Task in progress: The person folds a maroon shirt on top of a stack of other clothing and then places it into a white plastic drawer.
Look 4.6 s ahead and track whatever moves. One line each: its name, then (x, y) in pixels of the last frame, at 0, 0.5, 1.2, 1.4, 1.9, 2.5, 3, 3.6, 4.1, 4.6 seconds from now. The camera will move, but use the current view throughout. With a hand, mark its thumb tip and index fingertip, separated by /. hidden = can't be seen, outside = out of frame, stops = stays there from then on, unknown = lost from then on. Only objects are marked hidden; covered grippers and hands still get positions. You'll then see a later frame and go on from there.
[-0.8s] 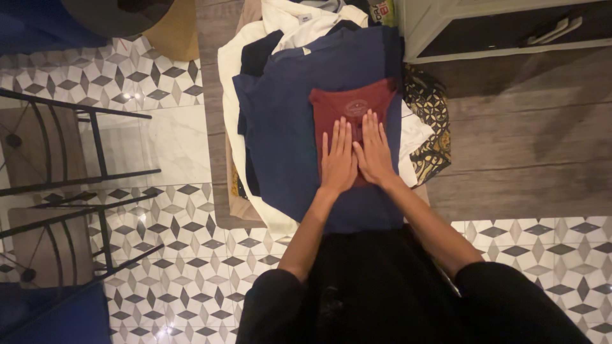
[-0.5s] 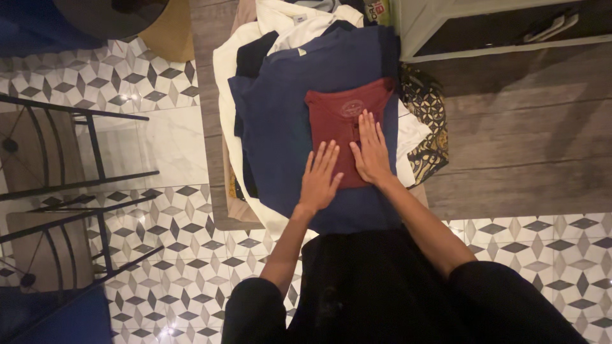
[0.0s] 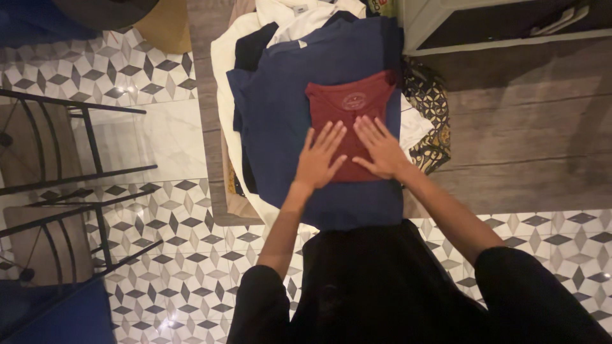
dark translucent cabinet door: hidden hidden hidden hidden outside outside outside (508, 9) (471, 15) (483, 24)
left hand: (346, 159)/(347, 131) (344, 123)/(345, 97) (339, 165)/(332, 140) (336, 163)/(332, 140) (345, 138)/(330, 117) outside outside (497, 144)/(473, 105) (450, 141)/(421, 101) (391, 145)/(362, 117)
right hand: (356, 160)/(356, 126) (357, 125)/(361, 89) (387, 160)/(397, 135) (389, 157)/(396, 136) (488, 108)/(515, 89) outside outside (532, 157)/(487, 127) (491, 151)/(460, 126) (386, 146)/(398, 127)

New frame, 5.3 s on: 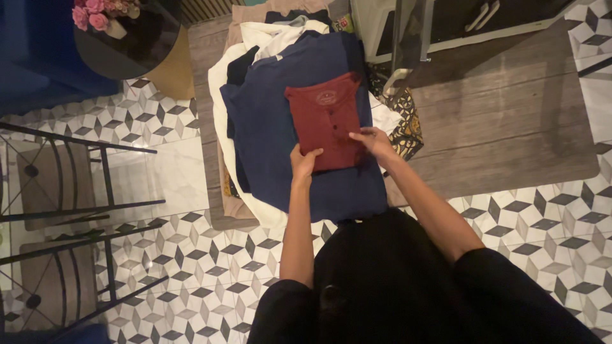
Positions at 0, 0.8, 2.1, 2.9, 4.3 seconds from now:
maroon folded shirt: (327, 124) (364, 145) outside outside outside
dark translucent cabinet door: (409, 40) (409, 40) (409, 40) (409, 40) (435, 2)
left hand: (321, 147)/(313, 140) (350, 141)/(336, 125) outside outside (445, 100)/(415, 74)
right hand: (352, 135)/(359, 131) (379, 128)/(372, 133) outside outside outside

